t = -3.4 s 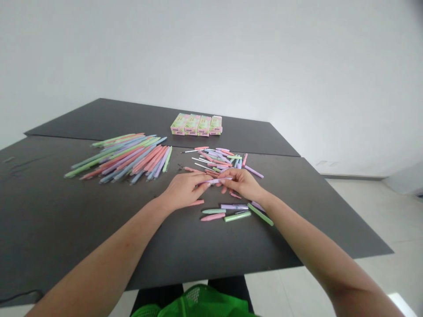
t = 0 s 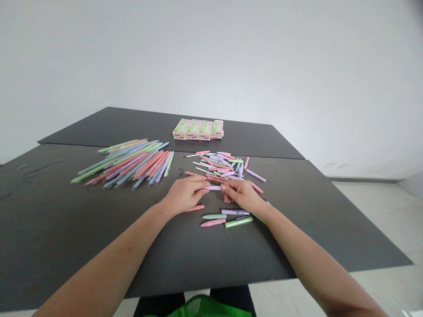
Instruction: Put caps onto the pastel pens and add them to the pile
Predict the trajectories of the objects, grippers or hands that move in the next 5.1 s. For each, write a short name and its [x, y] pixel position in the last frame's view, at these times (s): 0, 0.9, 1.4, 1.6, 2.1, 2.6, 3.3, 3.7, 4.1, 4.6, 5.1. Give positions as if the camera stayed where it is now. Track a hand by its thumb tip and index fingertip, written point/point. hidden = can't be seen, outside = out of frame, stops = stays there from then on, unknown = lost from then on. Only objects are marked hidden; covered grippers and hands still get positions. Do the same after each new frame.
purple pen: [213, 188] [211, 187] [192, 164] [180, 161] [174, 163] [176, 163] [176, 168] stops
small pink pen piece: [237, 200] [237, 200] [237, 200] [237, 200] [237, 200] [237, 200] [237, 200] [237, 200] [235, 201] [249, 170] [245, 174]
left hand: [207, 189]/[212, 187] [205, 188]/[210, 186] [185, 172]/[191, 165] [172, 171]/[177, 160] [167, 174]/[173, 167] [172, 174]/[177, 168] [200, 182]/[209, 181] [200, 183]/[207, 185] [200, 183]/[206, 186] [199, 184]/[206, 186] [203, 184]/[210, 183]
right hand: [221, 187]/[225, 199] [221, 188]/[222, 190] [238, 171]/[235, 172] [246, 167]/[244, 168] [246, 169]/[244, 170] [233, 191]/[234, 189] [243, 181]/[240, 181] [242, 188]/[238, 187] [239, 203]/[238, 204] [249, 172]/[247, 173] [242, 174]/[242, 174]

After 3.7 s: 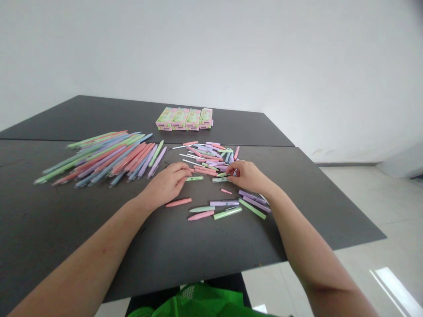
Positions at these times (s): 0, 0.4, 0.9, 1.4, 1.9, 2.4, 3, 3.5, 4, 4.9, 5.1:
small pink pen piece: [227, 191] [225, 192] [238, 160] [233, 165] [213, 181] [207, 181] [206, 182] [203, 185] [203, 185] hidden hidden
purple pen barrel: [246, 165] [246, 165] [246, 165] [246, 165] [246, 165] [246, 165] [246, 165] [243, 164] [242, 157] [212, 180] [210, 177]
left hand: [185, 177]/[194, 177] [185, 177]/[193, 179] [185, 177]/[192, 179] [189, 177]/[196, 175] [210, 189]/[218, 176] [204, 182]/[210, 182] [204, 182]/[206, 183] [200, 183]/[200, 186] [200, 184]/[201, 184] [202, 182]/[206, 180] [201, 182]/[205, 178]
right hand: [231, 178]/[227, 178] [228, 194]/[227, 196] [237, 162]/[236, 163] [229, 165]/[230, 164] [211, 181]/[209, 178] [207, 185]/[207, 186] [212, 180]/[206, 180] [244, 168]/[246, 167] [244, 159]/[243, 163] [219, 182]/[208, 180] [229, 168]/[218, 170]

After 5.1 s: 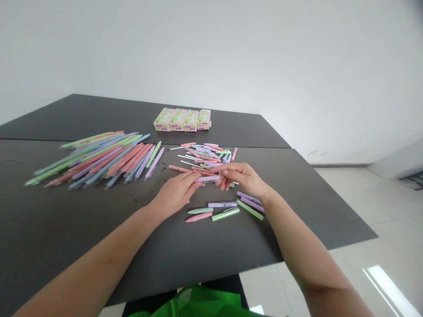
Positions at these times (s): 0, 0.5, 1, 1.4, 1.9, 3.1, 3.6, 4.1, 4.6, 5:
white pen refill: hidden [265, 203] [261, 187] [267, 177] [269, 175] hidden hidden hidden hidden hidden
pink tapered pen section: [199, 217] [199, 217] [199, 217] [199, 217] hidden hidden hidden [186, 213] [184, 203] [184, 203]
green pen barrel: [225, 214] [225, 214] [225, 214] [225, 214] [226, 214] [217, 196] [214, 194] [214, 195] [210, 194] [210, 194]
purple pen barrel: [222, 204] [222, 204] [222, 204] [222, 204] [227, 205] [215, 189] [214, 188] hidden hidden hidden
green pen barrel: [250, 210] [250, 210] [250, 210] [250, 210] [250, 210] [240, 199] hidden hidden hidden hidden
pair of purple pen barrels: [251, 202] [251, 202] [251, 202] [251, 202] [251, 202] [243, 196] [226, 181] [210, 167] [210, 176] hidden
left hand: [199, 183]/[203, 179] [198, 187]/[200, 185] [198, 188]/[201, 183] [199, 188]/[207, 189] [222, 225]/[229, 207] [208, 198]/[210, 197] [205, 195]/[206, 193] [206, 194]/[205, 188] [194, 178]/[200, 174] [192, 176]/[195, 173]
right hand: [227, 169]/[216, 171] [254, 189]/[251, 187] [270, 194]/[266, 192] [270, 183]/[267, 177] [276, 180]/[276, 183] [241, 205]/[243, 194] [225, 186]/[227, 182] [210, 170]/[214, 177] [213, 180]/[206, 178] [216, 177]/[212, 174]

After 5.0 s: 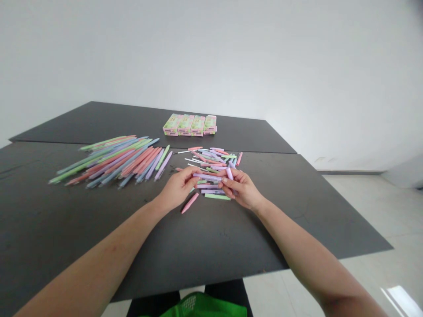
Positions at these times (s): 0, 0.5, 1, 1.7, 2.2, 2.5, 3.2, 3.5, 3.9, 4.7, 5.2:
purple pen section: [229, 173] [230, 174] [230, 177] [218, 182] [218, 179] [214, 176] hidden hidden hidden hidden hidden
lilac pen section: hidden hidden hidden hidden hidden hidden hidden hidden [205, 151] [203, 170] [203, 170]
left hand: [199, 179]/[202, 176] [199, 178]/[205, 175] [200, 184]/[203, 181] [211, 188]/[220, 182] [205, 184]/[216, 181] [198, 180]/[208, 174] [197, 184]/[206, 182] [196, 185]/[204, 183] [195, 182]/[204, 179] [193, 173]/[197, 170] [194, 173]/[199, 170]
right hand: [224, 180]/[219, 176] [227, 172]/[219, 176] [232, 166]/[228, 174] [222, 177]/[222, 177] [221, 176]/[222, 177] [223, 176]/[220, 174] [214, 152]/[209, 153] [209, 155]/[208, 156] [209, 154]/[210, 154] [213, 166]/[208, 167] [215, 167]/[209, 165]

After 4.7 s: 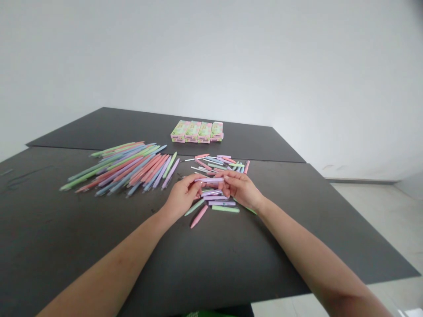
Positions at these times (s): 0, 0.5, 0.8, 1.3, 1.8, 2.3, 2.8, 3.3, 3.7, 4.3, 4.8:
lilac pen cap: hidden hidden hidden [228, 163] [233, 163] [223, 169] [214, 183] hidden hidden hidden hidden
pink pen section: hidden hidden hidden hidden hidden hidden hidden [203, 162] [202, 158] [212, 171] [208, 183]
left hand: [202, 183]/[205, 180] [203, 183]/[207, 180] [199, 181]/[202, 179] [201, 188]/[204, 185] [201, 186]/[205, 184] [203, 184]/[207, 180] [203, 187]/[208, 184] [203, 190]/[207, 187] [204, 190]/[209, 188] [208, 188]/[210, 176] [201, 183]/[202, 167]
right hand: [223, 177]/[217, 178] [225, 179]/[218, 176] [240, 165]/[236, 165] [227, 167]/[228, 170] [234, 159]/[230, 164] [225, 172]/[223, 172] [223, 176]/[219, 176] [206, 163]/[208, 167] [204, 161]/[209, 165] [213, 171]/[214, 178] [208, 191]/[210, 191]

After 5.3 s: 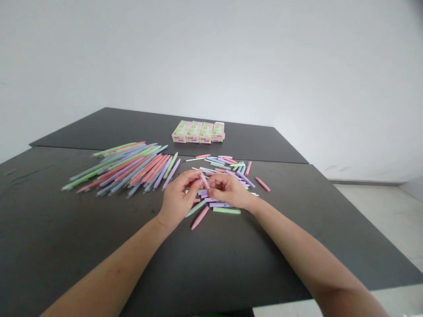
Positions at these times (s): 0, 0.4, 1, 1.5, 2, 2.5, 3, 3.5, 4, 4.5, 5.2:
pink tapered pen section: hidden hidden [226, 157] [223, 165] [212, 184] [214, 177] hidden hidden hidden hidden hidden
pink pen barrel: [249, 168] [249, 168] [249, 168] [249, 168] [249, 168] [249, 168] [249, 168] [228, 175] [224, 183] [228, 182] [222, 184]
left hand: [201, 181]/[202, 174] [195, 182]/[196, 168] [196, 183]/[197, 171] [204, 185]/[205, 172] [208, 189]/[212, 174] [204, 187]/[207, 174] [200, 188]/[207, 177] [207, 185]/[208, 169] [245, 265]/[253, 237] [244, 261]/[252, 233] [214, 193]/[220, 182]
right hand: [208, 194]/[209, 194] [221, 176]/[219, 176] [225, 160]/[229, 163] [225, 162]/[222, 169] [212, 185]/[209, 181] [216, 180]/[216, 183] [249, 166]/[252, 171] [229, 172]/[228, 177] [222, 178]/[222, 185] [227, 178]/[226, 185] [223, 187]/[218, 183]

